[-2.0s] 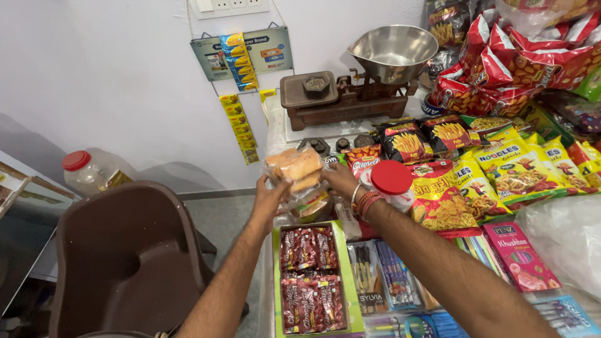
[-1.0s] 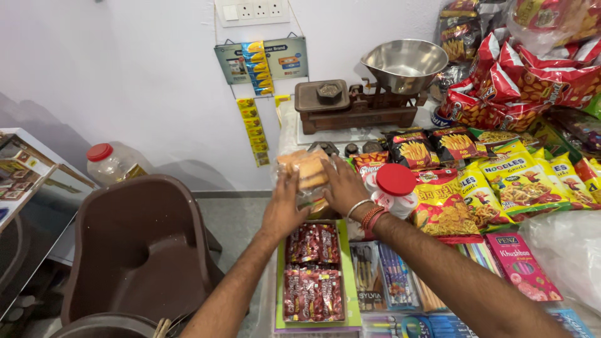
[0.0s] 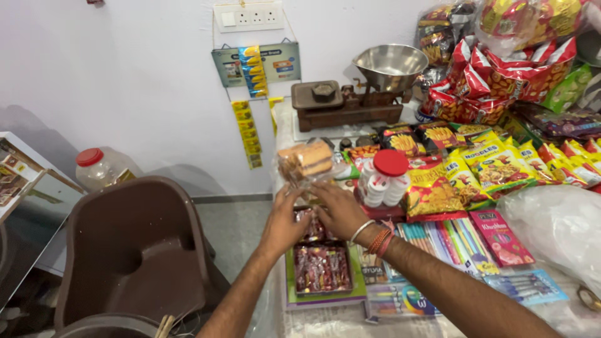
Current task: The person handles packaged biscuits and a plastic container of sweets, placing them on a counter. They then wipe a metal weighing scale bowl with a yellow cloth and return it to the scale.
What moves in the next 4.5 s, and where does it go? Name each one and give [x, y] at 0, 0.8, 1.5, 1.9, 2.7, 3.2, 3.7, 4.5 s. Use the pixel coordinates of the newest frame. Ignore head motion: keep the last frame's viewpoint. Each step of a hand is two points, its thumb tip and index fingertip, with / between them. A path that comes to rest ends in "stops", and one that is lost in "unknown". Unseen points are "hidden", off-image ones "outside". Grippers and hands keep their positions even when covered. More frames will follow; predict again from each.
left hand: [309, 213]/[301, 187] [268, 324]/[265, 282] outside outside outside outside outside outside
right hand: [317, 210]/[310, 187] [279, 318]/[275, 303] outside outside unknown

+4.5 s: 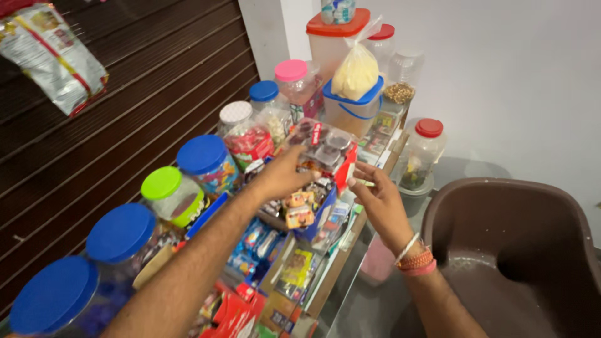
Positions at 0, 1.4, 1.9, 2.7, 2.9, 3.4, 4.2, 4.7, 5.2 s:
plastic-wrapped pack of sweet cups with red label: [319, 147] [334, 132] [296, 157] outside outside outside outside outside hidden
left hand: [315, 177]/[304, 149] [308, 111]/[306, 121] [266, 135]/[277, 138] outside outside outside outside outside outside
right hand: [352, 180]/[355, 164] [361, 119]/[355, 125] [332, 135]/[319, 132] [275, 333]/[264, 288] outside outside outside outside outside

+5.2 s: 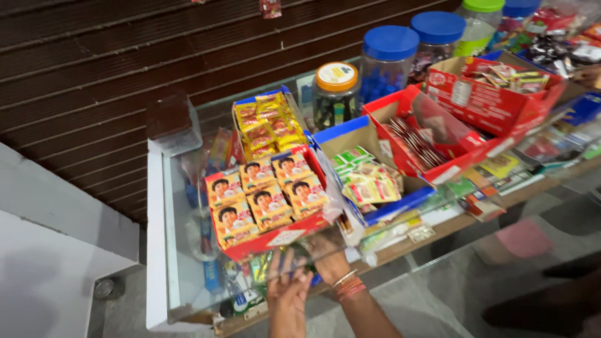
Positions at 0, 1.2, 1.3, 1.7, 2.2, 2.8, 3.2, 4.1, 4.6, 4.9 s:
left hand: [301, 280]/[278, 251] [255, 231]/[252, 229] [271, 239]/[269, 236] [466, 307]/[453, 277] outside outside outside outside/[594, 22] [546, 56]/[537, 48] [544, 59]/[529, 50]
right hand: [315, 235]/[321, 220] [296, 202]/[297, 190] [315, 226]/[303, 218] [486, 269]/[477, 253] outside outside outside outside outside outside

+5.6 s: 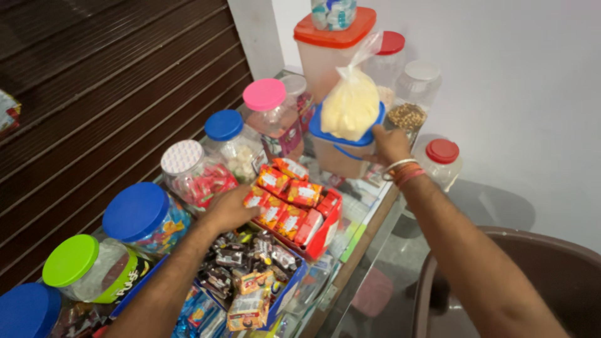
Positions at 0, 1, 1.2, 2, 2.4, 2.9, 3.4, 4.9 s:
left hand: [261, 211]/[251, 189] [160, 314]/[140, 264] outside unknown
right hand: [374, 125]/[371, 139] [121, 304]/[109, 270] outside unknown

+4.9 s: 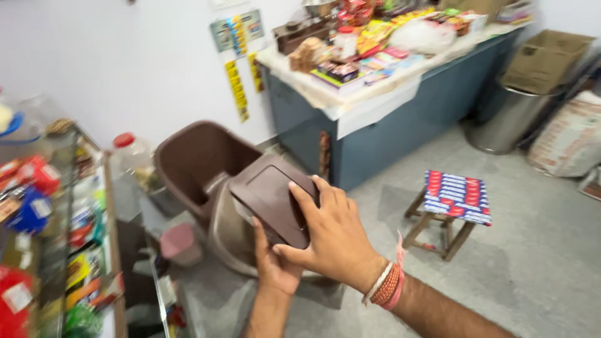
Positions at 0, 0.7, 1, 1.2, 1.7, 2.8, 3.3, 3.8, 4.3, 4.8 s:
clear plastic container of sweet cups: [268, 218] [404, 142] [406, 114] [400, 90] [383, 61] [369, 50] [364, 52] [360, 59] stops
brown container lid: [277, 199] [424, 121] [424, 93] [413, 70] [393, 43] [390, 15] [383, 21] [373, 42] hidden hidden
left hand: [253, 220]/[281, 202] [392, 140]/[406, 134] [397, 112]/[406, 111] [388, 89]/[398, 89] [374, 58]/[384, 60] [362, 37]/[368, 41] [356, 37]/[361, 42] [356, 40]/[359, 44] stops
right hand: [279, 251]/[295, 181] [417, 153]/[431, 117] [419, 123]/[429, 91] [409, 96]/[418, 68] [392, 60]/[398, 40] [396, 20]/[388, 30] [390, 26]/[377, 35] [381, 47]/[371, 54] [380, 52]/[371, 52] [380, 43]/[370, 46]

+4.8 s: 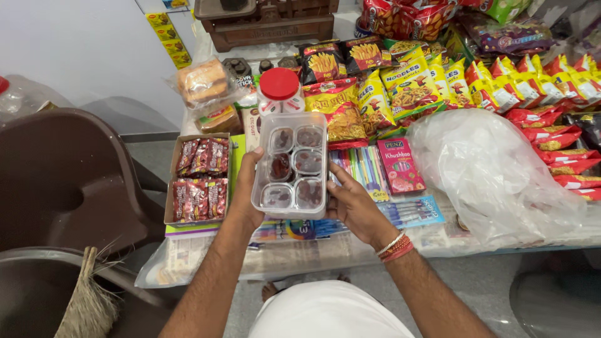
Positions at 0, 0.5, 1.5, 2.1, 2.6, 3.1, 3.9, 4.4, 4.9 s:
clear plastic container of sweet cups: [292, 166] [303, 174] [305, 173] [302, 171] [303, 169] [288, 165] [275, 154] [254, 159] [244, 162]
left hand: [257, 150]/[281, 152] [277, 161]/[289, 156] [279, 169]/[289, 156] [242, 161]/[232, 153] [257, 156]/[264, 147] [237, 150]/[264, 161] [230, 156]/[243, 152] [214, 162]/[219, 142] [197, 171]/[198, 146]
right hand: [329, 181]/[321, 161] [330, 179]/[319, 159] [346, 180]/[331, 151] [355, 165]/[328, 158] [356, 146]/[337, 142] [336, 168]/[325, 139] [317, 160]/[318, 138] [297, 167]/[292, 150] [288, 166]/[282, 154]

